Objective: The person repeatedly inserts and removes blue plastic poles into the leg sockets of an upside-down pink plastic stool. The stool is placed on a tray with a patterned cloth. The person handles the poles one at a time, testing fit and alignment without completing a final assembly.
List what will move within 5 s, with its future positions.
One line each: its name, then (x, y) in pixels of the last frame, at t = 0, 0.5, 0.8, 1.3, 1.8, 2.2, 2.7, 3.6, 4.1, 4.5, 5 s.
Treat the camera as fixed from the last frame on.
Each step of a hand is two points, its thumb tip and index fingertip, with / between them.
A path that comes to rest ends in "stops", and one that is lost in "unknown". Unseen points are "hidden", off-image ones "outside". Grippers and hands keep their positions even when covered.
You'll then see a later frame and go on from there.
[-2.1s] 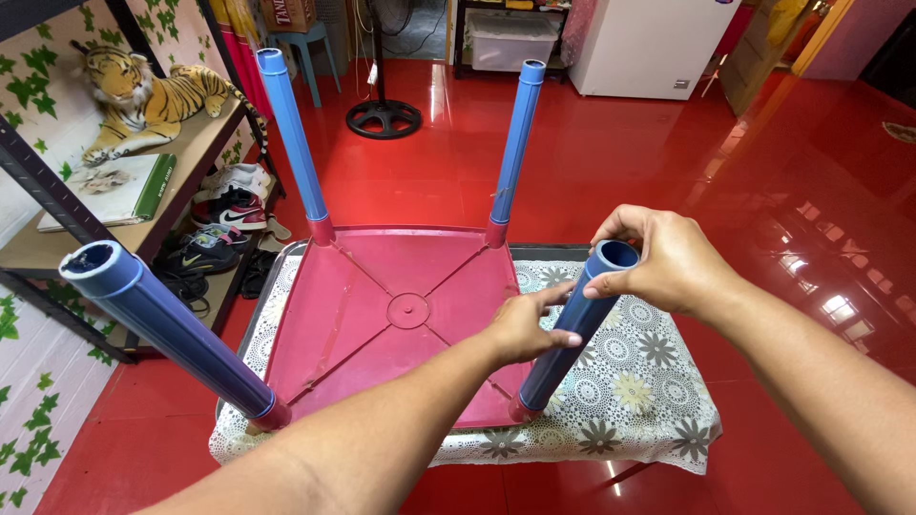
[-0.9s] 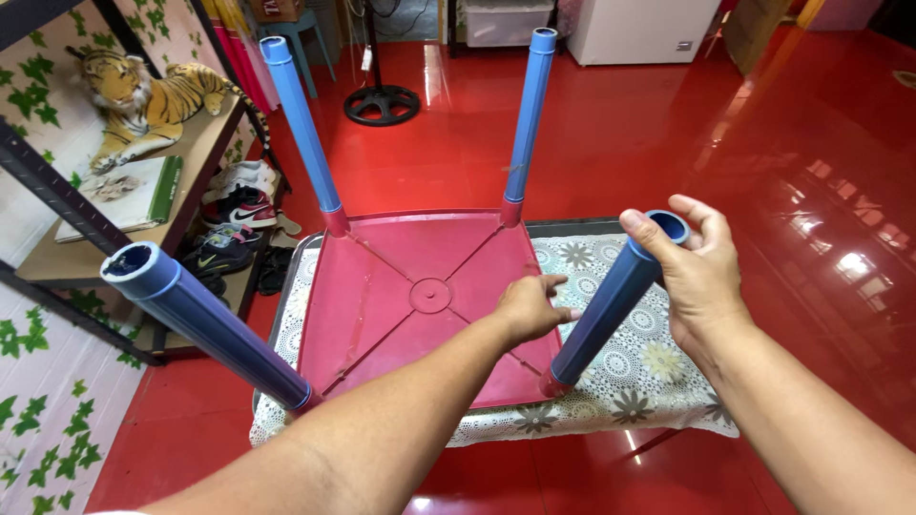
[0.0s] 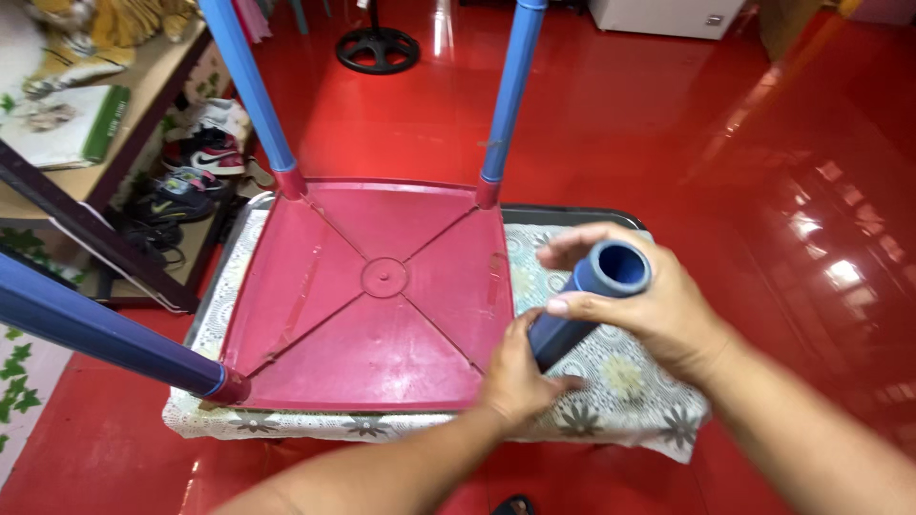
blue plastic pole: (564, 323) (583, 331) (549, 335) (570, 326) (566, 318) (576, 320) (589, 318) (591, 297) (597, 297) (590, 291) (593, 289)
left hand: (575, 379)/(533, 312) (529, 378)/(522, 337) (487, 364)/(502, 399) (510, 354)/(529, 379) (512, 338)/(520, 362) (520, 336)/(534, 354) (508, 334)/(521, 367) (513, 348)/(527, 359) (512, 357)/(523, 370) (549, 384)/(525, 355) (535, 390)/(530, 351)
right hand: (557, 309)/(556, 251) (573, 296)/(604, 258) (593, 347)/(604, 261) (572, 297)/(605, 260) (566, 303)/(577, 253) (557, 269)/(603, 252) (578, 283)/(615, 243) (539, 317)/(566, 295) (568, 342)/(564, 293) (568, 330)/(581, 284) (583, 325)/(583, 275)

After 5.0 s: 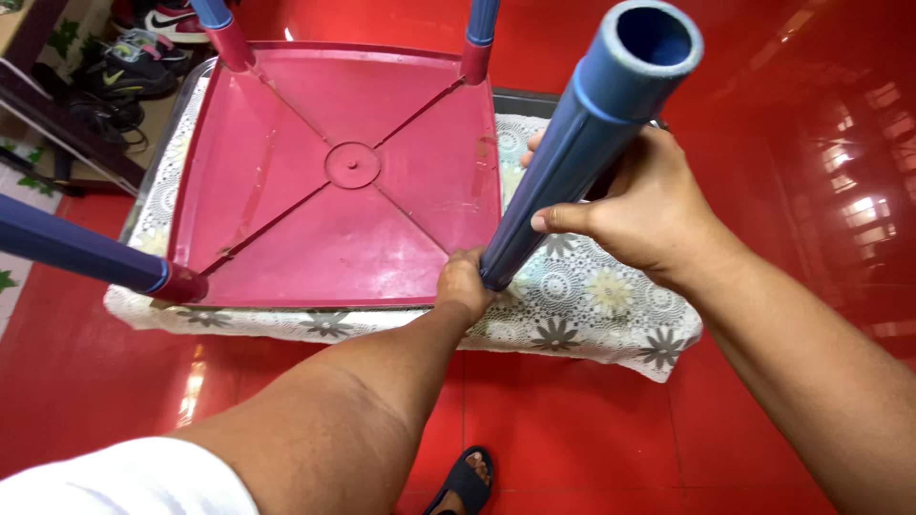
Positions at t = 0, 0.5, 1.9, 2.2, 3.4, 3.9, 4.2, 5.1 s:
blue plastic pole: (555, 175) (612, 110) (490, 227) (548, 224) (501, 220) stops
blue plastic pole: (482, 17) (482, 17) (482, 17) (482, 17) (482, 17) outside outside outside
left hand: (495, 297)/(493, 256) (484, 295)/(487, 274) (525, 137)/(461, 93) (481, 199)/(452, 187) (460, 151)/(458, 169) (464, 3)/(463, 32) outside/(464, 10) outside
right hand: (534, 220)/(542, 154) (620, 147)/(619, 33) (486, 306)/(502, 297) (535, 304)/(551, 295) (528, 193)/(525, 212) outside outside outside

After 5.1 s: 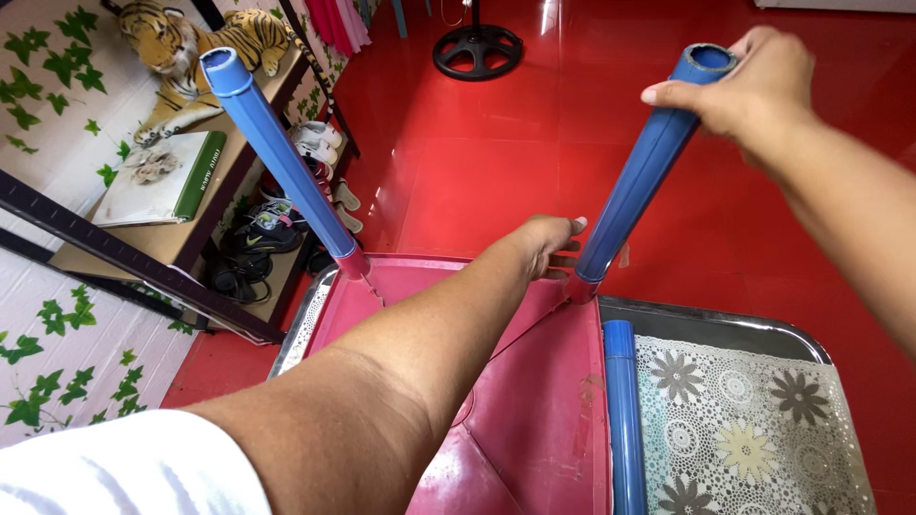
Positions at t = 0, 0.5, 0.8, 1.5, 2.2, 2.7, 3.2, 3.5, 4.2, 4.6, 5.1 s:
blue plastic pole: (640, 175) (635, 166) (642, 166) (640, 158) (641, 139) (673, 212) (713, 330) (684, 455) (648, 458) (625, 328) (625, 328)
left hand: (584, 222)/(577, 235) (589, 217)/(591, 235) (591, 215)/(597, 232) (600, 211)/(605, 232) (603, 132)/(635, 156) (695, 194)/(624, 122) (751, 372)/(688, 256) (673, 471)/(624, 384) (587, 477)/(549, 412) (479, 350)/(412, 288) (367, 276)/(302, 238)
right hand: (660, 99)/(722, 81) (684, 108)/(658, 67) (690, 115)/(654, 86) (711, 91)/(666, 89) (735, 50)/(739, 57) (744, 349)/(784, 291) (702, 464)/(733, 429) outside outside (588, 410)/(616, 332) (377, 289)/(380, 205)

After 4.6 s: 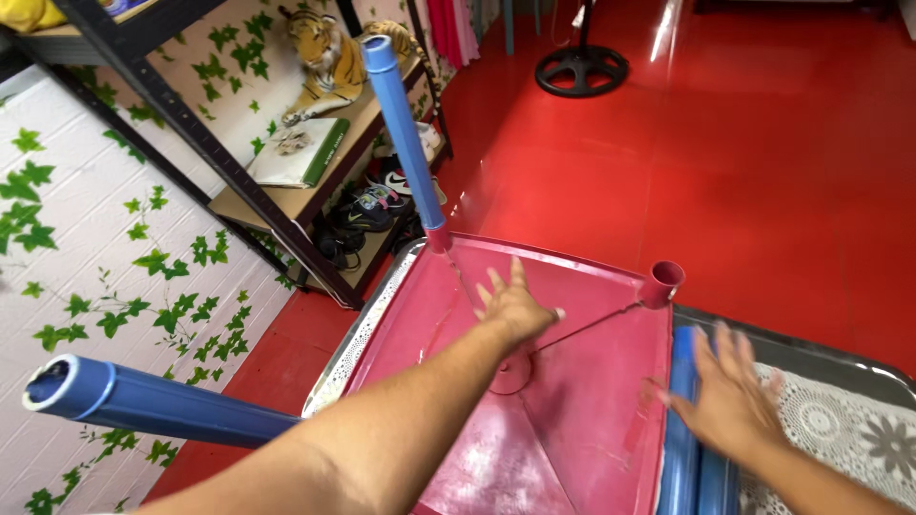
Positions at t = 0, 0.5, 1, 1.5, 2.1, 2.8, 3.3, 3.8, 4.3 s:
blue plastic pole: (406, 140) (406, 140) (418, 129) (416, 123) (427, 119) (419, 120) stops
left hand: (563, 316)/(509, 254) (469, 241)/(418, 203) (444, 161)/(419, 141) (451, 144)/(439, 123) (453, 146)/(459, 121) (451, 138)/(454, 118) (448, 144)/(426, 127) (445, 143)/(430, 127) (442, 137)/(436, 119)
right hand: (662, 396)/(702, 327) (481, 248)/(495, 176) (399, 89)/(444, 61) (409, 88)/(427, 60) (416, 98)/(422, 80) (407, 92)/(413, 69) (407, 94)/(420, 65) (406, 94)/(424, 68) (412, 91)/(435, 62)

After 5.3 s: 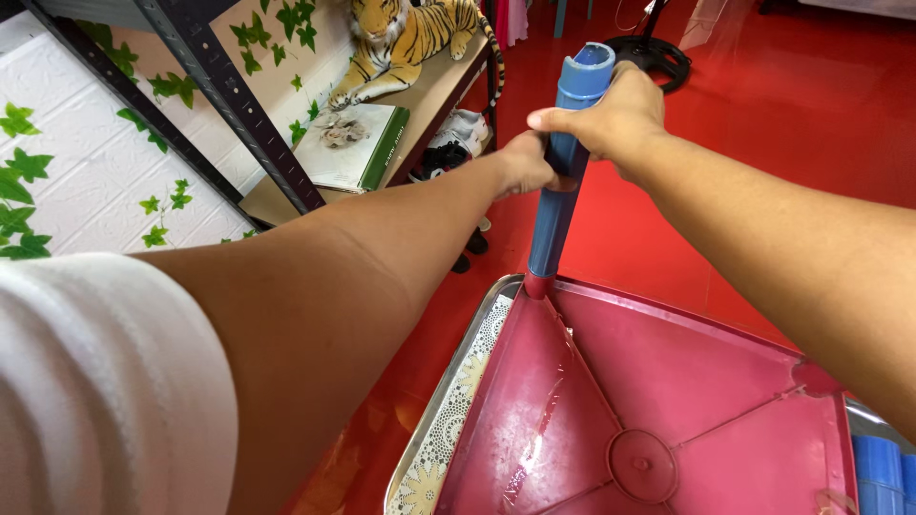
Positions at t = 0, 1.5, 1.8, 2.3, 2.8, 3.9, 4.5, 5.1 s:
blue plastic pole: (561, 175) (567, 167) (555, 171) (560, 172) (565, 102) outside outside outside
left hand: (580, 189)/(576, 145) (570, 210)/(552, 171) (579, 213)/(527, 175) (533, 227)/(537, 219) (513, 177)/(546, 215) outside outside outside
right hand: (543, 124)/(592, 86) (559, 150)/(593, 112) (559, 161)/(547, 113) (569, 150)/(556, 106) (587, 110)/(549, 54) outside outside outside

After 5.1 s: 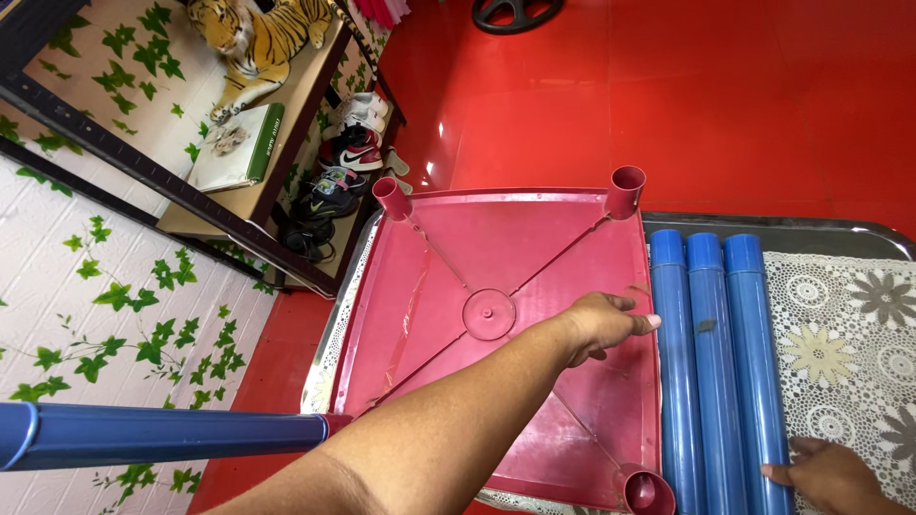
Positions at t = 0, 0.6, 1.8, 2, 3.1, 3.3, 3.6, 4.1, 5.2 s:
blue plastic pole: (757, 375) (721, 330) stops
blue plastic pole: (165, 435) (165, 435) (192, 425) (183, 429) (186, 418) (175, 418) (192, 423) (217, 417) (28, 497)
left hand: (660, 323)/(631, 303) (496, 317)/(454, 251) (290, 441)/(291, 376) (281, 447)/(285, 394) (303, 425)/(305, 385) (306, 417)/(292, 381) (309, 446)/(323, 384) (326, 436)/(318, 384) (374, 396)/(375, 393)
right hand: (758, 469)/(796, 457) (568, 381)/(593, 282) (162, 447)/(202, 392) (151, 439)/(209, 389) (169, 451)/(187, 395) (128, 464)/(149, 382) (141, 434)/(152, 393) (163, 435)/(218, 402) (130, 507)/(125, 452)

